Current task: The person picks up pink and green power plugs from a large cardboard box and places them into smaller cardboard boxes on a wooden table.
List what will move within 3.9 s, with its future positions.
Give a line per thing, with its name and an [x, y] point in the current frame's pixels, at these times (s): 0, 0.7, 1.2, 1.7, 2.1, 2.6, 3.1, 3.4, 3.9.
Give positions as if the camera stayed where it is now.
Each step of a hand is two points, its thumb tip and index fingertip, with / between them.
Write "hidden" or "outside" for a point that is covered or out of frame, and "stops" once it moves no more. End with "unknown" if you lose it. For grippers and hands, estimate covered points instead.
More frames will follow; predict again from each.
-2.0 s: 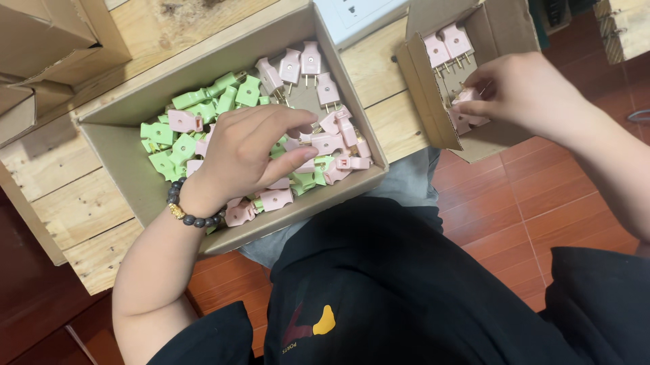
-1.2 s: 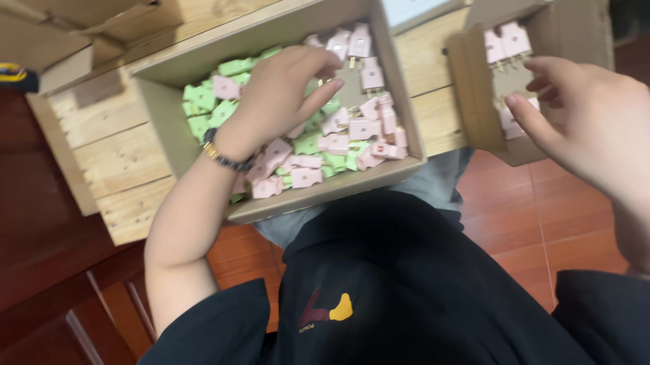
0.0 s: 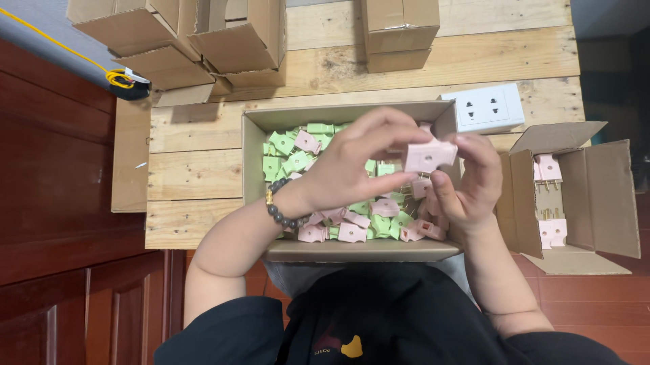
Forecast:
pink power plug: [430, 157] [437, 165] [431, 174] [431, 175] [420, 176] [422, 175] [424, 178] [433, 171] [437, 176]
left hand: [415, 176]/[428, 139] [423, 183]/[422, 143] [417, 185]/[422, 155] [417, 192]/[424, 159] [415, 187]/[427, 163] [416, 185]/[427, 163] [406, 177]/[426, 159] [417, 183]/[428, 147] [415, 200]/[427, 159]
right hand: [439, 173]/[459, 143] [450, 179]/[467, 153] [441, 186]/[456, 155] [439, 193]/[447, 160] [412, 173]/[427, 146] [423, 176]/[430, 146] [410, 195]/[429, 175] [441, 192]/[459, 165] [447, 205]/[450, 183]

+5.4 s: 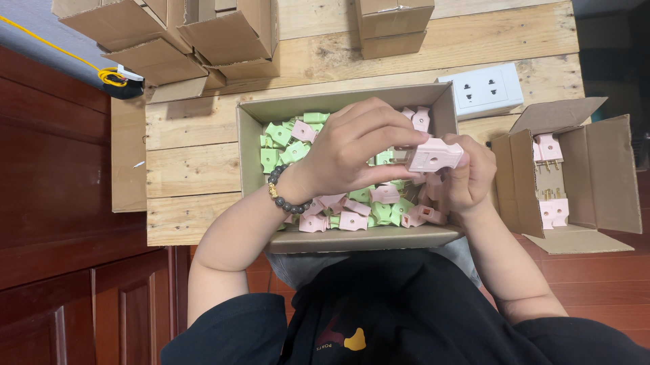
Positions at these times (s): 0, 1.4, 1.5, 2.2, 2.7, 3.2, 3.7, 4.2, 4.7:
pink power plug: [436, 157] [432, 157] [430, 163] [423, 167] [415, 164] [420, 169] [493, 87] hidden hidden
left hand: [422, 171]/[425, 139] [420, 179]/[419, 141] [420, 179]/[413, 144] [423, 175]/[418, 160] [421, 168]/[433, 141] [429, 192]/[446, 154] [488, 97]/[476, 83] [473, 70]/[479, 82] [471, 76]/[474, 75]
right hand: [469, 153]/[443, 163] [465, 167]/[436, 169] [470, 169]/[436, 174] [436, 155]/[410, 152] [438, 179]/[443, 156] [432, 189]/[449, 161] [474, 130]/[468, 124] [464, 133]/[458, 127] [462, 132]/[464, 128]

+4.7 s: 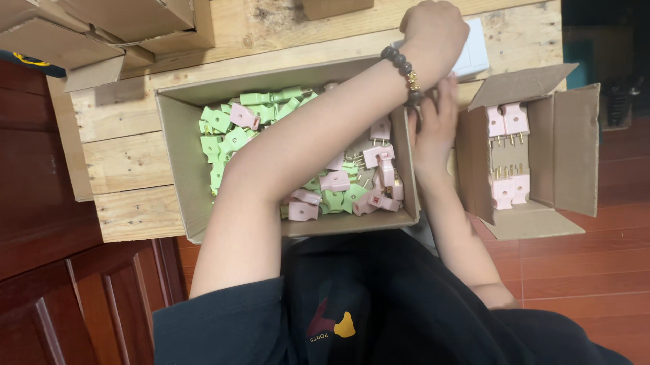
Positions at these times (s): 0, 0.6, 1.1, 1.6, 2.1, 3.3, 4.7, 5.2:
pink power plug: hidden hidden hidden hidden [478, 56] [529, 192] [496, 213] [496, 213]
left hand: [431, 38]/[437, 36] [445, 33]/[474, 38] [471, 23]/[482, 30] [443, 39]/[468, 38] [466, 63]/[484, 29] [306, 119]/[305, 93] [332, 156]/[343, 145] [333, 171]/[332, 143]
right hand: [417, 110]/[418, 105] [414, 112]/[411, 113] [409, 111]/[414, 90] [409, 113]/[423, 81] [421, 112]/[407, 106] [541, 192]/[535, 168] [501, 185]/[517, 164] [324, 186]/[334, 135]

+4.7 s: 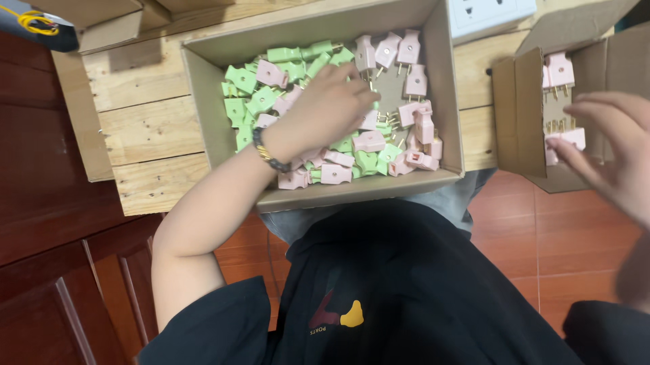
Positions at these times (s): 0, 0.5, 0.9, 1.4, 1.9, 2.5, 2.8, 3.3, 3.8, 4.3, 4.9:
pink power plug: [367, 119] [388, 108] [391, 104] [393, 110] [394, 111] [394, 113] [389, 114] [396, 114] [387, 130] [386, 120] [389, 121]
left hand: [366, 114]/[376, 103] [376, 122]/[375, 92] [366, 127]/[378, 87] [367, 115]/[385, 83] [370, 131]/[380, 89] [369, 135]/[372, 96] [367, 120]/[378, 87] [373, 133]/[383, 85] [386, 147]/[388, 111] [377, 131]/[376, 99] [389, 151]/[386, 102]
right hand: [550, 135]/[569, 110] [376, 128]/[389, 71] [398, 123]/[424, 61] [405, 129]/[430, 94] [405, 129]/[418, 81] [411, 137]/[420, 93] [402, 135]/[419, 95] [411, 137]/[434, 93] [385, 133]/[396, 97] [402, 137]/[426, 87] [402, 141]/[413, 104]

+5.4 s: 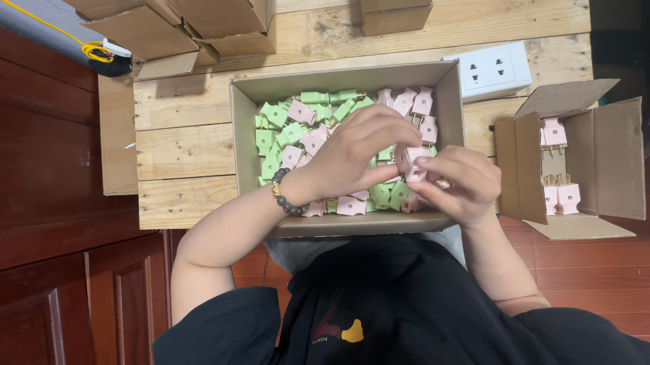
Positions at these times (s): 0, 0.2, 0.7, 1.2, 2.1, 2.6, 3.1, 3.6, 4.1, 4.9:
pink power plug: [413, 162] [413, 155] [414, 150] [413, 162] [409, 158] [490, 54] hidden hidden hidden hidden
left hand: [410, 165]/[421, 143] [410, 169]/[415, 134] [407, 164]/[412, 138] [409, 173]/[418, 153] [410, 177]/[413, 136] [516, 70]/[484, 68] [478, 57]/[493, 49] [483, 57]/[487, 64] [490, 74]/[501, 48] [515, 45]/[526, 50]
right hand: [406, 180]/[418, 160] [425, 172]/[438, 145] [420, 168]/[434, 140] [427, 158]/[420, 130] [412, 174]/[418, 141] [484, 108]/[473, 93] [469, 117]/[459, 109] [472, 112]/[483, 86] [465, 120]/[485, 87] [461, 124]/[481, 95]

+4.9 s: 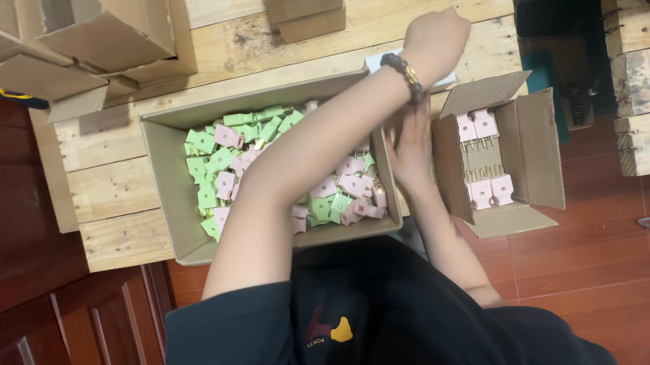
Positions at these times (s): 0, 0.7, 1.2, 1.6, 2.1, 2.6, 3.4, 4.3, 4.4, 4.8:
pink power plug: hidden hidden [450, 57] [410, 151] [525, 160] [500, 161] hidden [482, 140] stops
left hand: [436, 39]/[449, 43] [418, 60]/[422, 55] [442, 75]/[465, 47] [409, 174]/[424, 144] [370, 214]/[383, 186] [367, 201]/[374, 194] [366, 203]/[371, 197] [351, 164]/[353, 160] [360, 169]/[363, 159] [335, 137]/[350, 139]
right hand: [390, 129]/[404, 99] [389, 128]/[401, 96] [388, 125]/[395, 93] [419, 161]/[427, 142] [523, 169]/[537, 144] [510, 150]/[516, 177] [469, 144]/[465, 136] [485, 154]/[486, 135] [483, 180]/[483, 166] [399, 249]/[399, 244]

